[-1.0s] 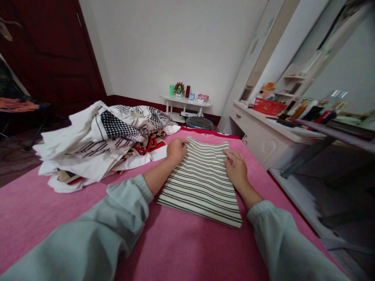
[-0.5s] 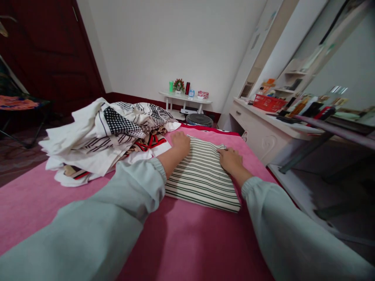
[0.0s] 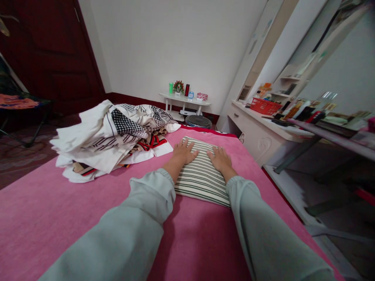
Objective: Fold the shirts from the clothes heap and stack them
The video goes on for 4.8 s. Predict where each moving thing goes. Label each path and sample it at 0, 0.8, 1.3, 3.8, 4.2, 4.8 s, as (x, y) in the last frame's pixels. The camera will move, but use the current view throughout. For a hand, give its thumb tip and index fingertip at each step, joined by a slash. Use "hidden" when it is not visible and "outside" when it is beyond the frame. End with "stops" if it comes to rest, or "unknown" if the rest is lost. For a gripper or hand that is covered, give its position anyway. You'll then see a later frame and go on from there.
cream shirt with dark green stripes: (203, 168) (202, 166) (200, 167) (147, 134) (192, 183) (201, 186)
left hand: (199, 150)/(193, 142) (188, 178)/(186, 165) (200, 188)/(193, 170) (173, 166)/(180, 162) (225, 256)/(223, 244) (175, 181)/(167, 174)
right hand: (209, 150)/(214, 146) (225, 176)/(227, 171) (206, 183)/(214, 171) unknown

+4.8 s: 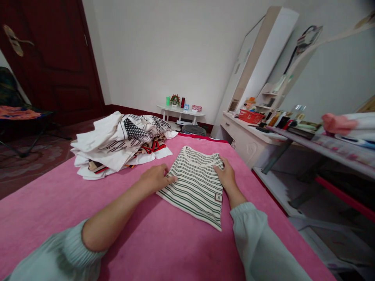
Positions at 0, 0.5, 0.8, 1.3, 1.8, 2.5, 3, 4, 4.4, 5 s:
cream shirt with dark green stripes: (196, 182) (201, 183) (202, 183) (202, 183) (202, 183) (206, 185) (208, 192) (203, 181) (224, 146) (220, 148)
left hand: (174, 177)/(168, 173) (176, 187)/(175, 174) (193, 194)/(191, 175) (193, 195)/(190, 175) (189, 191)/(187, 176) (188, 183)/(187, 181) (210, 217)/(214, 205) (182, 155)/(185, 150) stops
right hand: (216, 165)/(219, 156) (219, 165)/(223, 156) (204, 167)/(212, 159) (210, 165)/(216, 159) (215, 194)/(222, 181) (221, 187)/(224, 189) (191, 173)/(201, 163) (202, 174)/(200, 167) (223, 137)/(223, 133) unknown

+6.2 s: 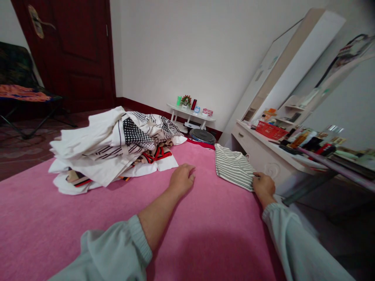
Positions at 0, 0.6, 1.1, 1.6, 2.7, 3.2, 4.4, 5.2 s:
white shirt with black dots and cartoon print: (115, 140) (115, 140) (115, 140) (115, 140) (115, 140) (122, 142) (190, 210) (178, 215)
left hand: (194, 175)/(196, 168) (194, 177)/(197, 172) (203, 188)/(199, 175) (200, 224)/(193, 197) (151, 151)/(161, 135) (127, 130)/(120, 128) unknown
right hand: (256, 178)/(254, 174) (225, 166)/(232, 161) (218, 181)/(227, 175) (215, 207)/(221, 195) (197, 193)/(190, 191) (197, 194)/(190, 192) unknown

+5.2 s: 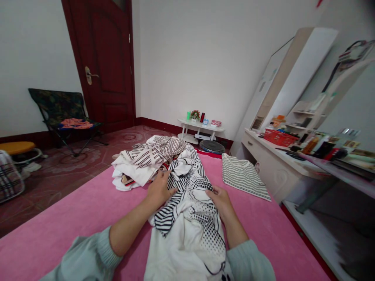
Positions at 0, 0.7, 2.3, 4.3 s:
white shirt with black dots and cartoon print: (190, 207) (194, 211) (214, 200) (178, 189)
left hand: (175, 189)/(171, 172) (173, 189)/(176, 178) (169, 182)/(175, 180) (151, 167)/(159, 166)
right hand: (206, 189)/(206, 188) (190, 209)/(189, 199) unknown

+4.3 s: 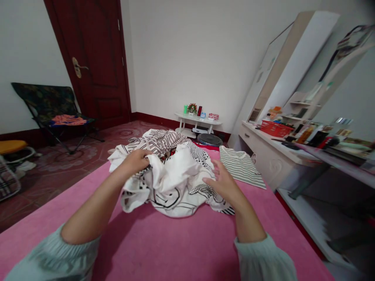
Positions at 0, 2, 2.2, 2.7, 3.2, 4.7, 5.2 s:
white shirt with black dots and cartoon print: (176, 181) (210, 176) (215, 183) (214, 185) (221, 194) (202, 200) (202, 196)
left hand: (148, 161)/(156, 159) (171, 108)/(169, 113) (178, 172)/(174, 169) (183, 197)/(178, 194) (205, 197)/(200, 185) (189, 188)/(189, 177) (190, 187)/(188, 176)
right hand: (203, 177)/(210, 161) (286, 158)/(285, 156) (251, 212)/(252, 207) (246, 223)/(246, 225) (251, 210)/(245, 201) (245, 179)/(251, 177) (239, 171)/(239, 169)

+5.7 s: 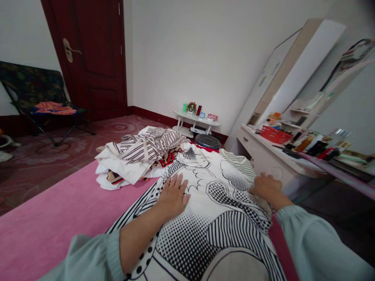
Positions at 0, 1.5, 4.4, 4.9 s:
left hand: (190, 195)/(189, 182) (187, 167)/(187, 160) (207, 193)/(203, 178) (207, 195)/(203, 182)

